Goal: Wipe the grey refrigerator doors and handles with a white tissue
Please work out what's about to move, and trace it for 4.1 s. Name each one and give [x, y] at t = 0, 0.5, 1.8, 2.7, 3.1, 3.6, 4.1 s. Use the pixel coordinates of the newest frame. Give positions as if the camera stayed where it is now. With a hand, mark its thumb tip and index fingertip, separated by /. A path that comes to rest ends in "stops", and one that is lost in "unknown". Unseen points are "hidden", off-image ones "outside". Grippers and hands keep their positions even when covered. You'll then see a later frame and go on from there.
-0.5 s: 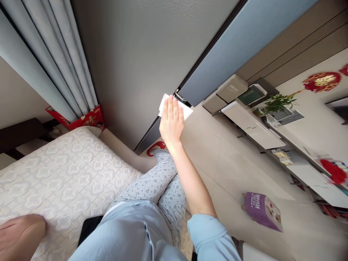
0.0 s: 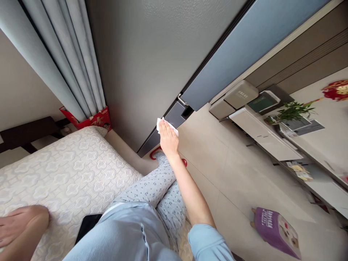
white tissue: [167, 128] [176, 122] [175, 124] [176, 122] [180, 113] [157, 136] [150, 157]
right hand: [163, 133]/[159, 120] [168, 128]/[166, 116] [166, 130]/[162, 118] [167, 129]/[164, 114] [168, 121]/[167, 104] [155, 141]/[149, 131] [154, 149]/[146, 152]

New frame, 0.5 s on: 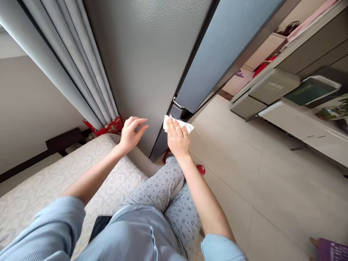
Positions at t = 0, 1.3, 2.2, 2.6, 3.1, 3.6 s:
white tissue: [177, 125] [178, 128] [178, 125] [180, 116] [163, 140] [156, 162]
left hand: [144, 125]/[143, 122] [169, 104]/[166, 105] [116, 150]/[115, 146] [96, 157]/[89, 153] [96, 158]/[89, 153] [107, 156]/[105, 152]
right hand: [170, 132]/[166, 120] [170, 135]/[164, 122] [170, 133]/[164, 119] [169, 125]/[165, 108] [161, 146]/[156, 135] [160, 154]/[153, 157]

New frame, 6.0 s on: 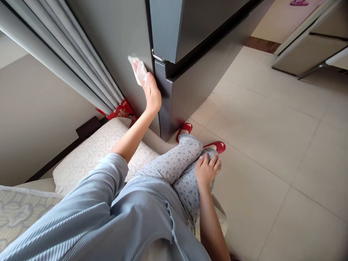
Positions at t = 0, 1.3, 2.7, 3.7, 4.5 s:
white tissue: [139, 70] [158, 74] [173, 90] [167, 80] [199, 56]
left hand: [147, 76]/[159, 72] [173, 89]/[169, 66] [183, 91]/[186, 83] [168, 90]/[174, 77] [212, 56]/[206, 52]

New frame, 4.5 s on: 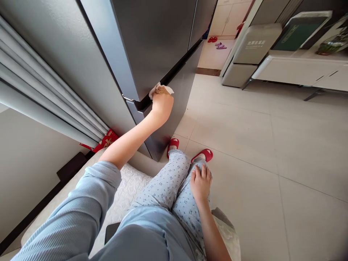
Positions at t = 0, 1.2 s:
white tissue: [161, 91] [174, 92]
left hand: [169, 91]/[166, 87] [174, 107]/[177, 100]

